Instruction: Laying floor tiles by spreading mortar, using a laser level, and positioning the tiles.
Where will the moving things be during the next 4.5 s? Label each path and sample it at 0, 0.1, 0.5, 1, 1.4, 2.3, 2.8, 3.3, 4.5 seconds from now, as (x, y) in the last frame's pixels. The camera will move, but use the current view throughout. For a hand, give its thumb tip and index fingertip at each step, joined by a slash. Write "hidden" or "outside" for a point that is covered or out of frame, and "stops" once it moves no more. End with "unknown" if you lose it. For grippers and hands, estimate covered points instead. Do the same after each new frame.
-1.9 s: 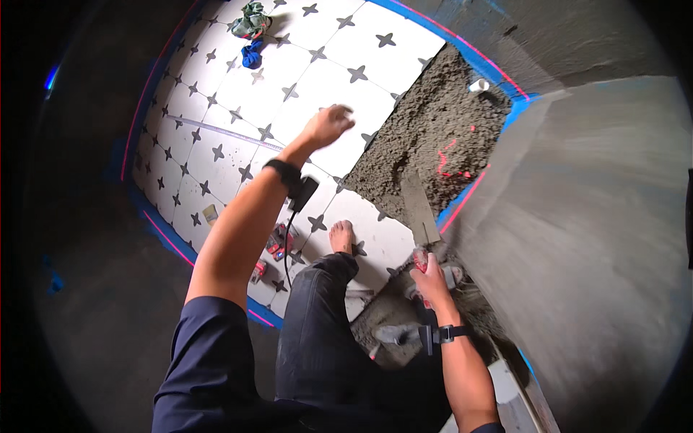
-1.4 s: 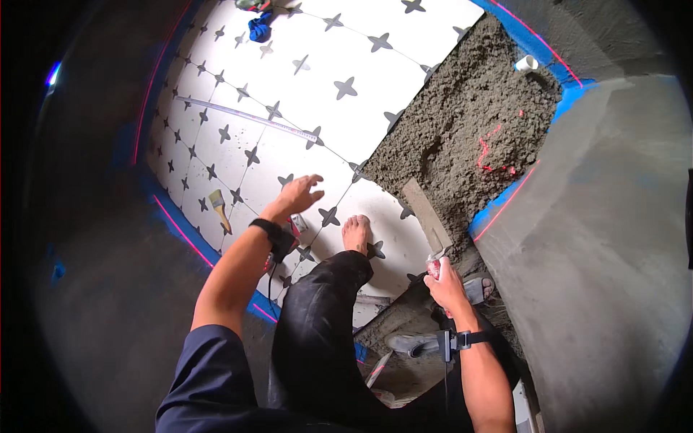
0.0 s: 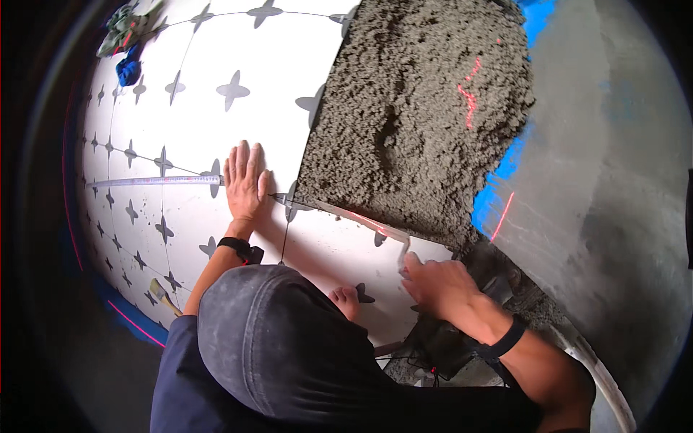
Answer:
red-handled trowel: (384, 231) (406, 239) (489, 273) (384, 235) (405, 201) (444, 201) (517, 144) (503, 198) (475, 80)
left hand: (264, 171)/(256, 145) (264, 172)/(256, 145) (262, 172)/(254, 145) (265, 174)/(255, 147) (265, 174)/(256, 147) (266, 174)/(257, 147) (264, 174)/(255, 146) (267, 173)/(258, 146) (267, 96)/(258, 70)
right hand: (410, 280)/(416, 269) (431, 288)/(434, 277) (499, 309)/(505, 301) (409, 295)/(419, 278) (409, 264)/(421, 250) (423, 252)/(436, 247) (479, 208)/(504, 183) (501, 257)/(506, 243) (450, 100)/(459, 101)

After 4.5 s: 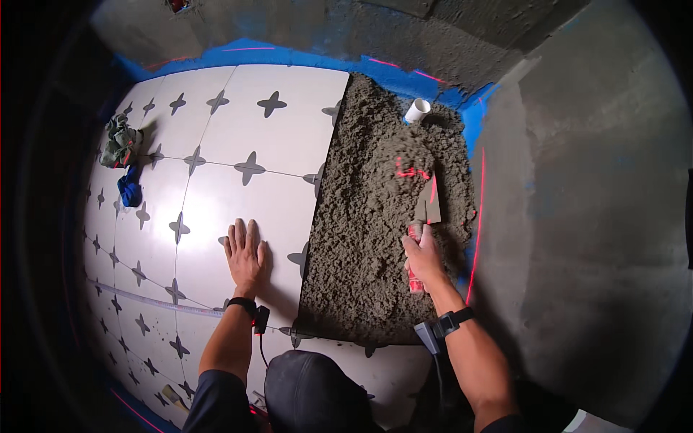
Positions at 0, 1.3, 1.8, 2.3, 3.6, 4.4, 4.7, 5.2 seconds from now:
red-handled trowel: (424, 214) (446, 214) (504, 118) (443, 277) (480, 161) (407, 184) (397, 137) (409, 292)
right hand: (406, 238)/(414, 233) (443, 228)/(441, 237) (511, 113)/(507, 133) (443, 283)/(442, 290) (471, 173)/(483, 171) (405, 186)/(407, 193) (412, 131)/(406, 142) (412, 314)/(410, 314)

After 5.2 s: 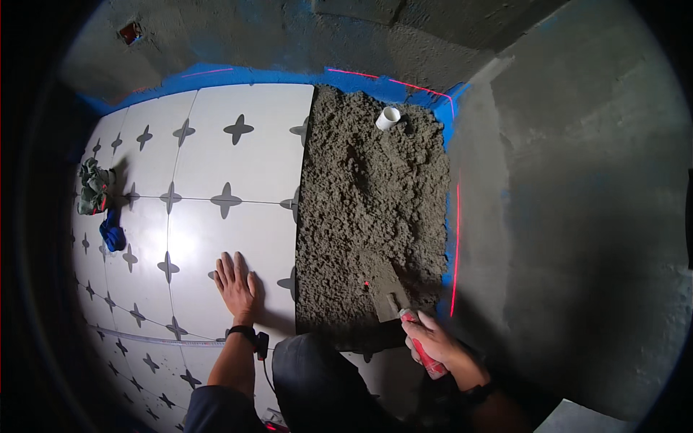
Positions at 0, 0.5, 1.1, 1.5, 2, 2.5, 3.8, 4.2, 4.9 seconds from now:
red-handled trowel: (396, 304) (390, 249) (445, 183) (412, 192) (446, 140) (425, 123) (356, 113) (416, 111) (439, 101)
right hand: (402, 325)/(400, 323) (392, 254)/(392, 256) (441, 225)/(446, 206) (419, 211)/(416, 211) (452, 174)/(457, 156) (440, 151)/(436, 143) (393, 144)/(383, 127) (453, 136)/(437, 123) (464, 130)/(458, 123)

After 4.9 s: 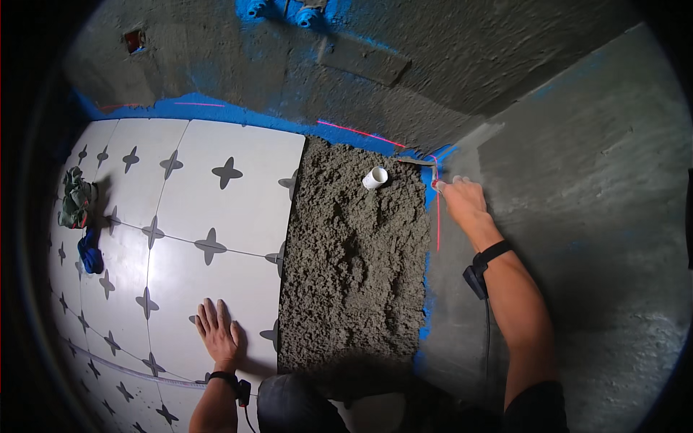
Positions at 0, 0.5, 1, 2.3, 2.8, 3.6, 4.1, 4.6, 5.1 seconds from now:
red-handled trowel: (427, 165) (379, 166) (370, 268) (333, 189) (319, 172) (333, 178) (341, 212) (340, 287) (407, 228)
right hand: (449, 194)/(444, 187) (428, 181)/(416, 179) (404, 276)/(396, 271) (346, 222)/(351, 205) (325, 199)/(331, 186) (335, 208)/(342, 192) (355, 258)/(360, 238) (342, 324)/(345, 307) (413, 262)/(412, 252)

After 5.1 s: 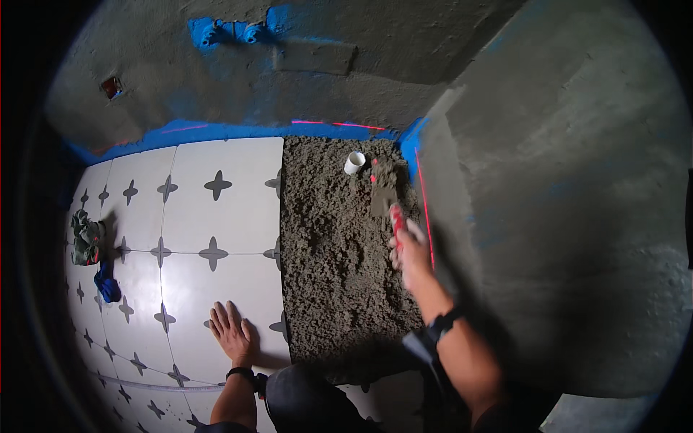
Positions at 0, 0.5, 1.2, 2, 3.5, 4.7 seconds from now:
red-handled trowel: (388, 202) (391, 179) (414, 162) (413, 154) (384, 205) (394, 219)
right hand: (398, 234)/(397, 225) (406, 201)/(403, 193) (423, 191)/(425, 171) (431, 179)/(430, 178) (410, 243)/(401, 223) (403, 262)/(404, 239)

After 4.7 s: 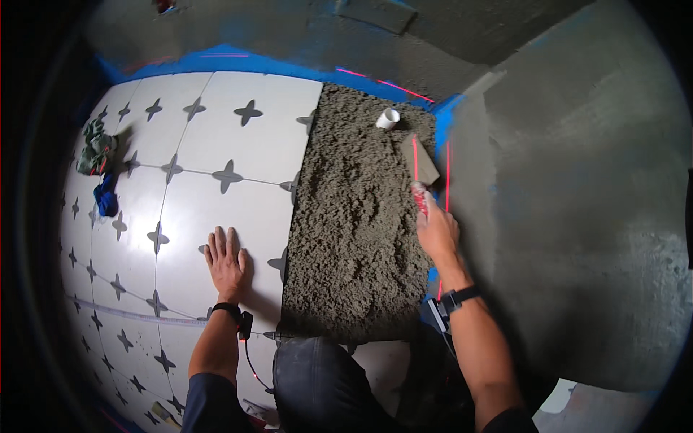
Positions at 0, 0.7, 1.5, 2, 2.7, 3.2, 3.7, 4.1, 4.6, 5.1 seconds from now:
red-handled trowel: (420, 173) (408, 173) (389, 102) (384, 129) (426, 215) (447, 266) (350, 307) (382, 271) (403, 272) (416, 181)
right hand: (421, 217)/(426, 195) (418, 214)/(421, 193) (425, 116)/(407, 112) (419, 158)/(402, 145) (455, 248)/(442, 229) (461, 324)/(469, 298) (399, 336)/(404, 321) (434, 288)/(439, 273) (461, 278)/(454, 263) (463, 204)/(461, 185)

